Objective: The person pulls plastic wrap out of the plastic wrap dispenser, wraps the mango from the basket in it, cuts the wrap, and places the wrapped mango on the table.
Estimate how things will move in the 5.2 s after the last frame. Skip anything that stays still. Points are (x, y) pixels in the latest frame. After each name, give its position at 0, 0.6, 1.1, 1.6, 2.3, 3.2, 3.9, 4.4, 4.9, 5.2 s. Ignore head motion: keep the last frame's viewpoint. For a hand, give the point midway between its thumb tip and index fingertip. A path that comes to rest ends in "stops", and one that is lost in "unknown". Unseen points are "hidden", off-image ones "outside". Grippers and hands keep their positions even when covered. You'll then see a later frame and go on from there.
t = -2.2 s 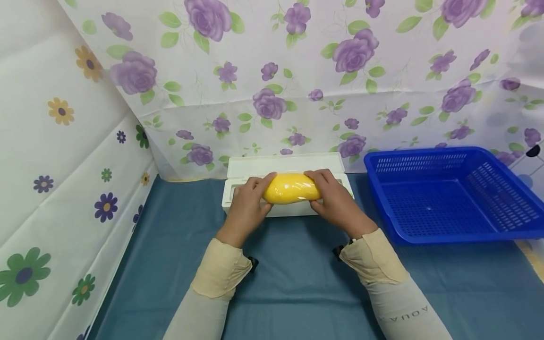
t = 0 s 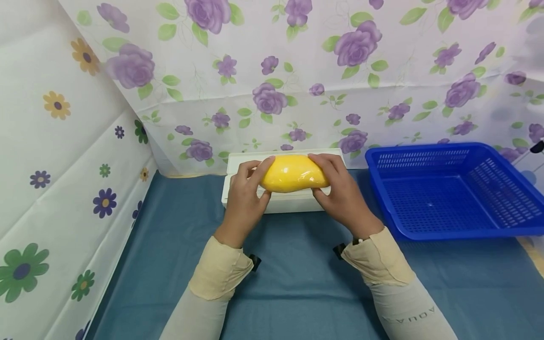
yellow mango: (293, 174) (294, 171) (294, 171) (294, 171) (296, 171) (297, 172) (301, 185) (299, 200) (301, 222) (302, 234)
clear plastic wrap sheet: (293, 181) (294, 180) (294, 179) (294, 179) (296, 180) (297, 180) (301, 188) (299, 200) (299, 216) (299, 223)
left hand: (269, 175) (269, 172) (268, 172) (268, 172) (268, 173) (268, 174) (268, 187) (267, 202) (268, 223) (269, 234)
right hand: (307, 173) (309, 171) (311, 170) (313, 169) (315, 169) (319, 171) (321, 182) (321, 198) (320, 216) (319, 228)

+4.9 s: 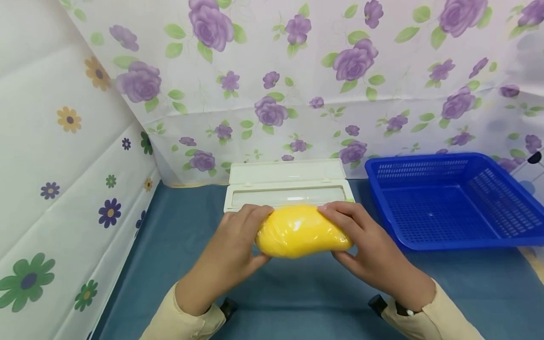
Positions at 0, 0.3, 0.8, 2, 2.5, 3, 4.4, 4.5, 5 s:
yellow mango: (302, 230) (303, 242) (302, 254) (296, 259) (294, 256) (295, 251) (292, 230) stops
clear plastic wrap sheet: (300, 225) (300, 232) (299, 239) (293, 238) (293, 237) (293, 239) (292, 225) stops
left hand: (270, 232) (270, 243) (274, 254) (279, 259) (279, 248) (290, 250) (284, 226) (285, 225) (285, 230)
right hand: (320, 225) (320, 236) (317, 250) (298, 258) (294, 254) (291, 249) (292, 228) stops

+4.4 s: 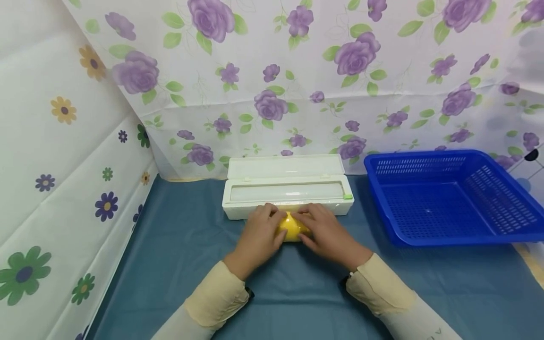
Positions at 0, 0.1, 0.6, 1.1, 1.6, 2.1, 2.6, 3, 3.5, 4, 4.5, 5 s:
yellow mango: (291, 226) (291, 225) (292, 223) (293, 222) (293, 220) (293, 217) (292, 210) (293, 209) (292, 207) (292, 195) (292, 187) (291, 183)
clear plastic wrap sheet: (291, 220) (291, 220) (292, 219) (293, 219) (293, 217) (293, 215) (292, 209) (293, 208) (292, 207) (292, 196) (292, 189) (291, 185)
left hand: (283, 221) (284, 220) (284, 225) (284, 220) (281, 217) (285, 218) (280, 210) (277, 207) (274, 204) (274, 194) (275, 187) (276, 184)
right hand: (291, 223) (291, 222) (291, 219) (291, 221) (292, 221) (293, 216) (295, 207) (298, 208) (302, 203) (303, 192) (303, 185) (304, 180)

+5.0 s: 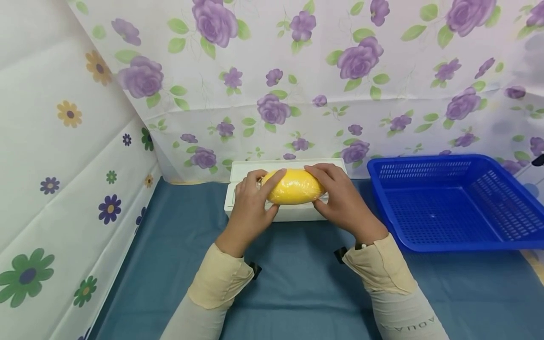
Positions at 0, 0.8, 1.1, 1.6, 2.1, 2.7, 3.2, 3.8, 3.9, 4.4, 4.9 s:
yellow mango: (293, 186) (293, 183) (292, 180) (294, 178) (294, 177) (296, 169) (297, 165) (299, 179) (300, 184) (301, 208) (302, 240)
clear plastic wrap sheet: (293, 189) (293, 186) (292, 185) (294, 183) (294, 181) (296, 176) (297, 173) (299, 183) (300, 187) (301, 209) (302, 237)
left hand: (278, 187) (278, 183) (276, 182) (276, 180) (276, 179) (276, 172) (276, 168) (278, 182) (279, 187) (281, 210) (281, 240)
right hand: (306, 183) (308, 179) (308, 177) (312, 175) (314, 175) (317, 167) (319, 164) (321, 179) (322, 183) (323, 208) (320, 236)

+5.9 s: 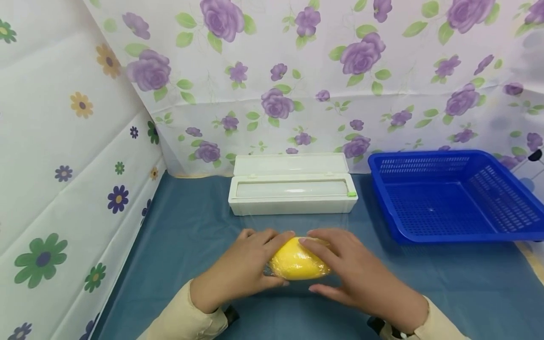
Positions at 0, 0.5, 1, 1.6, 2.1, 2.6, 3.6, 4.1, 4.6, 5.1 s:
yellow mango: (300, 259) (301, 253) (300, 243) (298, 236) (303, 231) (301, 228) (300, 222) (300, 221) stops
clear plastic wrap sheet: (299, 247) (299, 243) (299, 232) (296, 223) (299, 221) (300, 220) (300, 217) (300, 217) (303, 217) (305, 219)
left hand: (289, 256) (289, 255) (290, 242) (290, 231) (294, 231) (292, 226) (290, 221) (290, 220) (292, 218) (294, 211)
right hand: (302, 263) (300, 251) (299, 239) (296, 233) (296, 225) (296, 224) (299, 217) (299, 217) (301, 215) (320, 196)

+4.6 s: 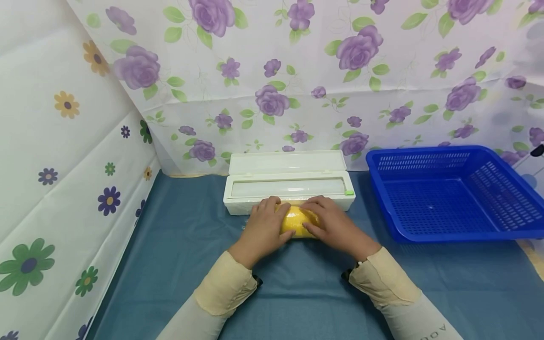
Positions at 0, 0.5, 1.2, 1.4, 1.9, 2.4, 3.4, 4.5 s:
left hand: (288, 217) (290, 210) (311, 202) (319, 201) (338, 198) (340, 192) (348, 197) (343, 196)
right hand: (298, 214) (317, 195) (331, 187) (332, 187) (336, 185) (340, 184) stops

